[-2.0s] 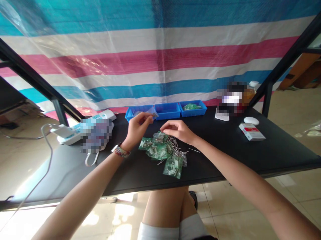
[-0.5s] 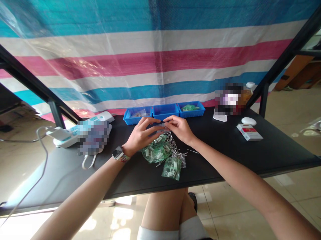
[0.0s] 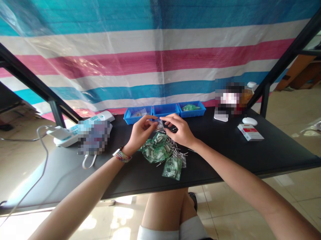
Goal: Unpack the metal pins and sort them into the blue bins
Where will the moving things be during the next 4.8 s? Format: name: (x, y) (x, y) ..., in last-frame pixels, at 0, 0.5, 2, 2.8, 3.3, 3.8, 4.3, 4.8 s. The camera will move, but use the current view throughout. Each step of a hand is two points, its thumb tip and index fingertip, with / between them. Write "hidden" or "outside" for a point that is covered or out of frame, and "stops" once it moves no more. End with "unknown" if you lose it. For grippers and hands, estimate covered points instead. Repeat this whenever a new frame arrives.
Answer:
clear bag of metal parts: (160, 125) (162, 124) (140, 114) stops
green bag of pins: (160, 138) (160, 138) (164, 128) (161, 122) (163, 128) (164, 123) (193, 104) (194, 105)
left hand: (158, 123)/(158, 121) (158, 128)/(160, 118) (156, 129)/(165, 123) (155, 122)/(158, 116) (158, 128)/(164, 123) (160, 128)/(155, 134) (158, 132)/(161, 134) (164, 144)/(162, 144)
right hand: (166, 129)/(159, 118) (165, 123)/(165, 123) (165, 122)/(163, 122) (166, 124)/(163, 123) (166, 122)/(163, 118) (168, 121)/(168, 121) (192, 109)/(190, 111) (167, 142)/(167, 142)

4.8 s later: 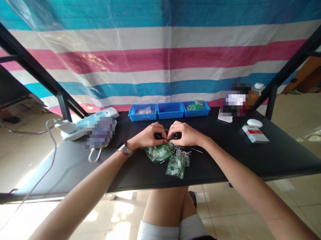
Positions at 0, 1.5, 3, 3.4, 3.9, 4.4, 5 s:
green bag of pins: (165, 145) (167, 127) (164, 126) (199, 100) (197, 106) (193, 107) hidden
green bag of pins: (150, 142) (150, 142) (150, 142) (150, 142) (150, 142) (149, 142) (150, 124)
left hand: (168, 141)/(166, 142) (164, 129)/(168, 118) (163, 121)/(165, 119) (158, 120)/(161, 119) (162, 124)/(163, 123) (155, 137)/(159, 136) (155, 125)/(152, 118)
right hand: (171, 140)/(170, 140) (170, 129)/(173, 124) (171, 128)/(162, 124) (199, 103)/(198, 96) (192, 111)/(196, 107) (192, 109)/(197, 102) (185, 113)/(183, 103)

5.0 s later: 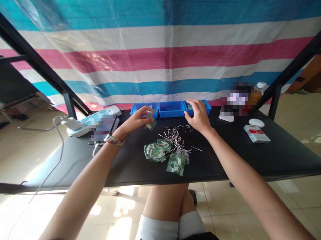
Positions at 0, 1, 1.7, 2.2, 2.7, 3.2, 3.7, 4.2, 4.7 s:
green bag of pins: (151, 122) (170, 117) (196, 105) stops
green bag of pins: (152, 152) (152, 152) (152, 152) (152, 152) (152, 152) (155, 145) (166, 129) (174, 121) (168, 123)
left hand: (156, 123)/(153, 116) (165, 122)/(160, 128) (165, 120)/(161, 132) (167, 136)/(167, 136) (163, 135)/(166, 136) (166, 131)/(166, 133) (168, 129)/(167, 127) (169, 134)/(168, 132) (166, 122)/(163, 125)
right hand: (186, 112)/(184, 102) (171, 120)/(168, 118) (193, 110)/(193, 105) (191, 110)/(190, 103) (158, 162)/(156, 156) (162, 144)/(161, 147) (170, 125)/(167, 127) (175, 117)/(175, 117) (172, 122)/(168, 119)

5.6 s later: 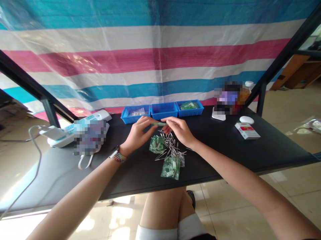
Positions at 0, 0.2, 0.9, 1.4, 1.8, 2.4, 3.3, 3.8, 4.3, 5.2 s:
green bag of pins: (159, 124) (158, 123) (188, 107) (186, 107) (186, 107) (186, 107) hidden hidden hidden hidden
green bag of pins: (157, 143) (157, 143) (157, 143) (157, 143) (156, 130) (161, 130) (189, 100) (186, 107) stops
green bag of pins: hidden hidden hidden hidden (157, 147) (157, 147) (157, 147) (157, 147) (156, 147) (161, 126)
left hand: (157, 126)/(159, 126) (159, 126)/(156, 130) (158, 128)/(157, 134) (159, 139)/(158, 137) (158, 126)/(152, 126) (156, 129)/(162, 124) (155, 122)/(155, 135) (153, 121)/(153, 133) (151, 119)/(152, 131) (159, 127)/(159, 127)
right hand: (165, 121)/(161, 121) (162, 125)/(162, 123) (191, 108)/(193, 106) (185, 110)/(183, 104) (166, 129)/(156, 123) (162, 126)/(160, 118) (189, 103)/(187, 100) (183, 111)/(182, 107) (155, 154)/(154, 151) (166, 123)/(161, 121)

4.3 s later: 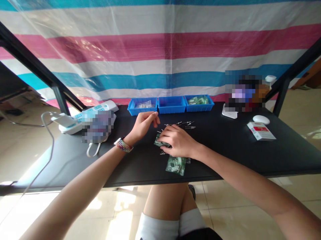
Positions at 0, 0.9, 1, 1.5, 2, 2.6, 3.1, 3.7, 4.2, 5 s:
green bag of pins: (162, 141) (170, 120) (169, 123) (170, 117) (172, 114) (207, 88) (195, 100) (203, 98) stops
green bag of pins: (176, 165) (176, 165) (176, 165) (176, 165) (176, 165) (176, 165) (176, 165) (177, 161) (169, 120) (172, 120)
left hand: (159, 112)/(159, 125) (167, 121)/(166, 121) (167, 120)/(166, 119) (162, 118)/(166, 114) (163, 118)/(162, 120) (164, 119)/(164, 125) (169, 128)/(168, 131) (179, 170)/(184, 163) (166, 116)/(165, 117) (167, 121)/(167, 121)
right hand: (160, 148)/(160, 145) (174, 117)/(168, 115) (175, 121)/(167, 110) (172, 118)/(171, 116) (175, 114)/(171, 115) (206, 93)/(204, 91) (194, 105)/(193, 99) (192, 105)/(190, 97) (180, 116)/(171, 105) (173, 115)/(168, 112)

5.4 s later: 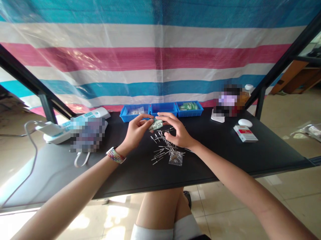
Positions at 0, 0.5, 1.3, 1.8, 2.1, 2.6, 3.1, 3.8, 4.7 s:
green bag of pins: (156, 125) (177, 107) (188, 106) stops
clear bag of metal parts: (176, 158) (176, 158) (176, 158) (176, 158) (175, 157) (167, 138) (161, 127) (159, 126) (138, 112)
left hand: (155, 121)/(154, 119) (154, 121)/(157, 122) (159, 132)/(161, 133) (174, 166)/(178, 155) (172, 157)/(174, 157) (168, 142)/(165, 142) (157, 124)/(158, 125) (159, 127)/(160, 121) (133, 110)/(134, 110)
right hand: (163, 133)/(155, 119) (183, 107)/(179, 103) (190, 109)/(194, 102) (190, 109)/(194, 101) (190, 109)/(193, 101) (182, 111)/(182, 100) (162, 126)/(159, 126) (161, 125)/(163, 127) (178, 123)/(176, 122)

